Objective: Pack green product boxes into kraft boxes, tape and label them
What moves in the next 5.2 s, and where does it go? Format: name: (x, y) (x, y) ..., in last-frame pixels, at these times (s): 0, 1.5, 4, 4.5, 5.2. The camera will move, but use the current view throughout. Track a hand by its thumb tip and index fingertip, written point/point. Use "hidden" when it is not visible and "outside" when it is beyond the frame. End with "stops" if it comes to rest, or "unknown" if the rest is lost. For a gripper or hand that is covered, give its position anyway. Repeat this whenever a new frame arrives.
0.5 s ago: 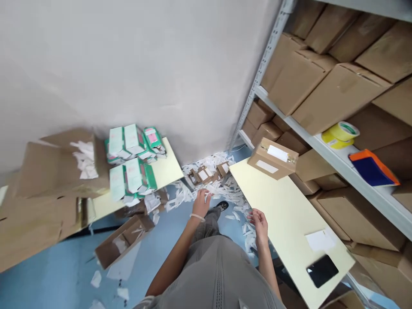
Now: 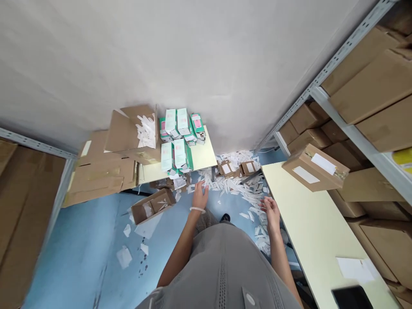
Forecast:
green and white product box: (181, 154) (189, 150) (320, 215) (328, 215) (326, 215)
left hand: (208, 186)/(207, 183) (170, 166)/(173, 165) (312, 218)/(318, 209) (323, 217)/(337, 211) (332, 211)/(332, 211)
right hand: (265, 199)/(264, 198) (183, 161)/(192, 159) (313, 219)/(332, 215) stops

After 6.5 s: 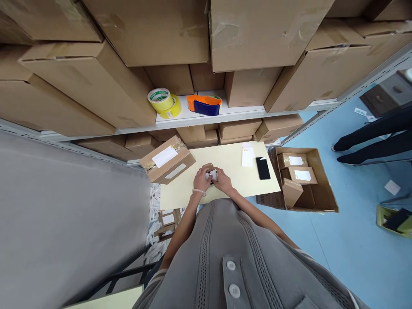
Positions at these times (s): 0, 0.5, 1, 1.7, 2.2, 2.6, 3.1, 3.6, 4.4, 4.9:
green and white product box: (211, 176) (210, 177) (211, 177) (207, 177) (199, 175) (196, 170) (192, 171) (196, 177) stops
pale green bottle: hidden (210, 177) (210, 177) (208, 177) (203, 171) (223, 163) (233, 168) (227, 155) (210, 148) (219, 150)
left hand: (210, 177)/(210, 170) (202, 177)/(207, 171) (201, 178)/(205, 170) (212, 185)/(206, 170) (205, 182)/(198, 168) (199, 178)/(190, 165) (198, 177)/(185, 164) (216, 160)/(210, 139) (189, 147)/(199, 154) (210, 162)/(201, 141)
right hand: (213, 180)/(214, 169) (218, 176)/(217, 166) (220, 173)/(218, 170) (209, 181)/(209, 169) (208, 172)/(210, 162) (234, 161)/(239, 156) (247, 169)/(250, 167) (250, 156)/(244, 154) (221, 147)/(226, 119) (225, 148)/(216, 153)

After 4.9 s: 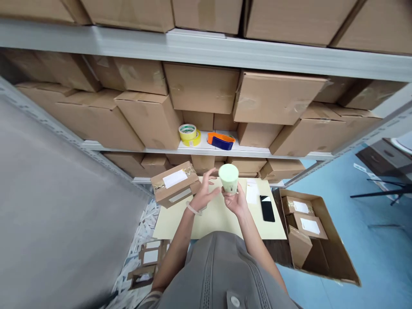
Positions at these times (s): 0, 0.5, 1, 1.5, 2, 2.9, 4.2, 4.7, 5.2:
pale green bottle: (229, 179) (202, 176) (187, 178) (202, 185) (219, 178) (218, 188) (224, 184) (205, 189) (199, 192)
left hand: (223, 188)/(216, 169) (213, 183)/(209, 180) (199, 180)/(191, 177) (193, 190)/(198, 178) (221, 198)/(207, 178) (216, 198)/(211, 183) (199, 196)/(187, 186) (199, 202)/(195, 192) (201, 204)/(195, 194)
right hand: (235, 178)/(225, 182) (220, 186)/(213, 182) (211, 184)/(215, 165) (215, 178)/(213, 177) (224, 182)/(215, 188) (240, 180)/(234, 175) (240, 182)/(241, 186) (212, 185)/(216, 184) (205, 187)/(210, 184)

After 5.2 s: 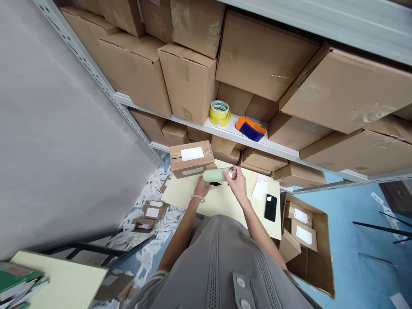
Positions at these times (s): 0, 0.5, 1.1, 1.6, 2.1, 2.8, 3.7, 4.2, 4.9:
right hand: (226, 173)/(230, 171) (215, 177)/(221, 172) (207, 180)/(214, 175) (211, 181)/(213, 174) (222, 181)/(219, 175) (222, 180)/(220, 177) (220, 180)/(220, 183) (219, 180)/(219, 182) (217, 181)/(216, 189)

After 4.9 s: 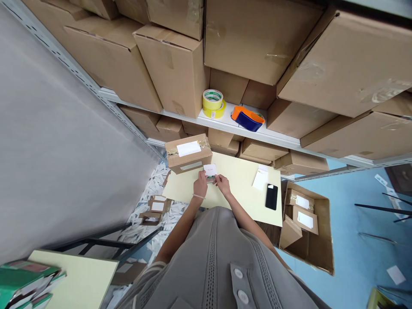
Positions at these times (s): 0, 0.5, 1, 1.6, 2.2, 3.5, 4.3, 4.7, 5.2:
left hand: (206, 177)/(207, 173) (210, 175)/(207, 173) (206, 178)/(205, 175) (208, 176)/(203, 178) (184, 182)/(182, 183) outside outside outside outside
right hand: (216, 175)/(215, 182) (216, 175)/(215, 182) (217, 175)/(214, 182) (214, 175)/(214, 184) (214, 185)/(208, 196) outside/(133, 302) outside outside outside

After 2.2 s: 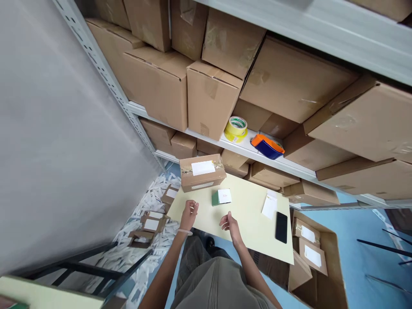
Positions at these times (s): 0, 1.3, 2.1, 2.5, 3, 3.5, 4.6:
left hand: (198, 204)/(195, 205) outside unknown
right hand: (231, 211)/(222, 223) outside unknown

